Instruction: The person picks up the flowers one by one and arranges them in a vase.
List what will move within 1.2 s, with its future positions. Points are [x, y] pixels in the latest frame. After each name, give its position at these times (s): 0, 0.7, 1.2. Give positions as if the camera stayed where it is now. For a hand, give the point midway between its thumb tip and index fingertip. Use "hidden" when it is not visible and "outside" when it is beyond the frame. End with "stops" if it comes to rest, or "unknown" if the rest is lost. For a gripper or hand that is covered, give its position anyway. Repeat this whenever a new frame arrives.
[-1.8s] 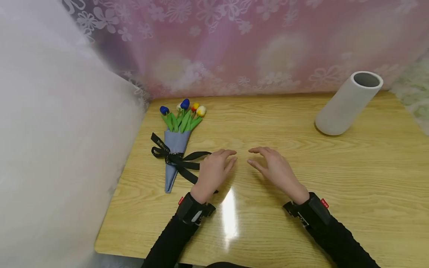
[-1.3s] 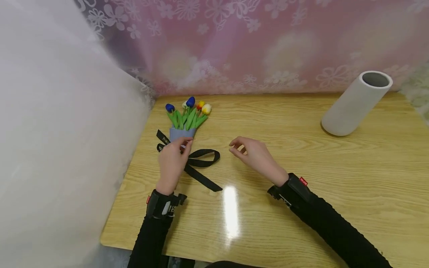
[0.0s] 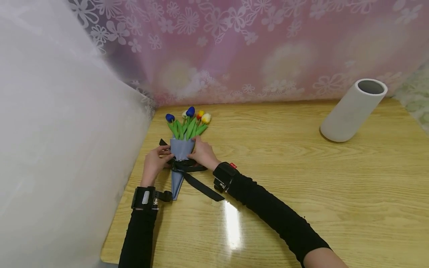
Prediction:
bunch of colorful tulips: [188, 127] [192, 126] [203, 126]
blue-gray wrapping paper: [180, 156] [188, 158] [204, 161]
black ribbon with lettering: [182, 165] [190, 168] [205, 170]
left hand: [175, 150] [181, 150] [194, 150]
right hand: [193, 147] [199, 147] [212, 147]

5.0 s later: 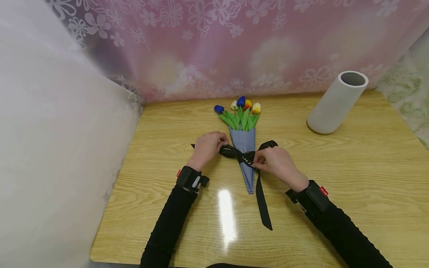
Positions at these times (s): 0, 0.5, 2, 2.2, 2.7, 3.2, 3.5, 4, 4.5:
black ribbon with lettering: [245, 157] [244, 157] [244, 158] [244, 158] [244, 158] [245, 158] [239, 156] [236, 155] [231, 154]
left hand: [231, 143] [214, 137] [218, 139] [210, 138] [235, 141] [239, 148] [228, 144] [221, 144] [210, 147]
right hand: [257, 165] [260, 167] [258, 167] [260, 166] [256, 163] [257, 163] [259, 166] [278, 164] [305, 160]

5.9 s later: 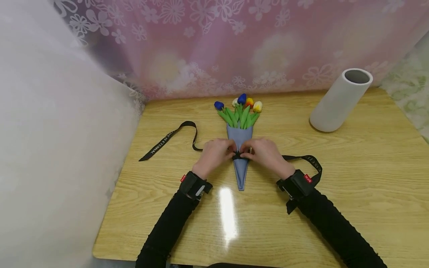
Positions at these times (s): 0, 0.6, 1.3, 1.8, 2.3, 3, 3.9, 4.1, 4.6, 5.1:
left hand: [238, 152] [238, 152] [233, 150] [242, 150] [234, 146] [219, 148] [217, 150] [215, 148] [245, 147] [214, 146]
right hand: [244, 154] [252, 155] [256, 156] [249, 152] [263, 150] [268, 156] [278, 152] [286, 148] [248, 157] [285, 153]

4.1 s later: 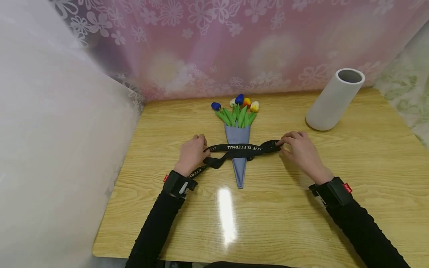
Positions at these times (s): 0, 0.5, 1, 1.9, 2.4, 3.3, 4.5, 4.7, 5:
black ribbon with lettering: [239, 151] [238, 154] [240, 150] [239, 153] [239, 153] [238, 154] [241, 147] [242, 144] [247, 140]
left hand: [213, 148] [242, 147] [212, 145] [208, 148] [183, 150] [241, 148] [238, 149] [238, 145] [243, 139]
right hand: [282, 147] [246, 155] [281, 152] [274, 150] unknown

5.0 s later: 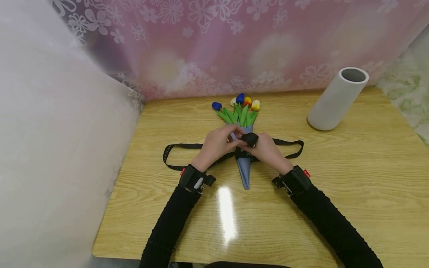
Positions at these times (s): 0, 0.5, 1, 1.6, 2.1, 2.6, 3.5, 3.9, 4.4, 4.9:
black ribbon with lettering: [249, 140] [252, 137] [251, 139] [265, 140] [267, 153] [262, 151] [247, 152] [249, 147] [246, 139] [243, 140]
left hand: [245, 139] [239, 144] [245, 146] [268, 131] [249, 153] [250, 151] [234, 150] [241, 142] [225, 140] [202, 130]
right hand: [244, 145] [242, 140] [253, 128] [260, 140] [307, 139] [291, 157] [268, 155] [271, 142] [268, 144] [267, 141]

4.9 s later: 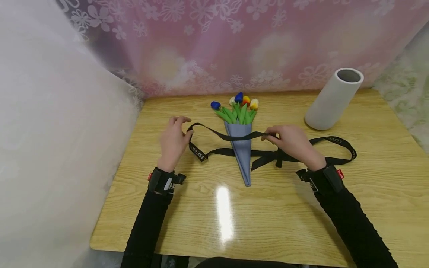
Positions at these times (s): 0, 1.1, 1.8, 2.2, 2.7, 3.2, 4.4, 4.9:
blue-gray wrapping paper: [241, 147] [241, 147] [241, 147] [241, 147] [241, 138] [240, 135] [244, 132] [243, 125]
black ribbon with lettering: [241, 138] [253, 151] [255, 148] stops
left hand: [201, 127] [216, 149] [201, 147] [245, 121] [248, 125] [247, 122] [242, 118] [246, 115]
right hand: [264, 139] [264, 160] [280, 155] [258, 128] [253, 127] [256, 126] [259, 118] [265, 98]

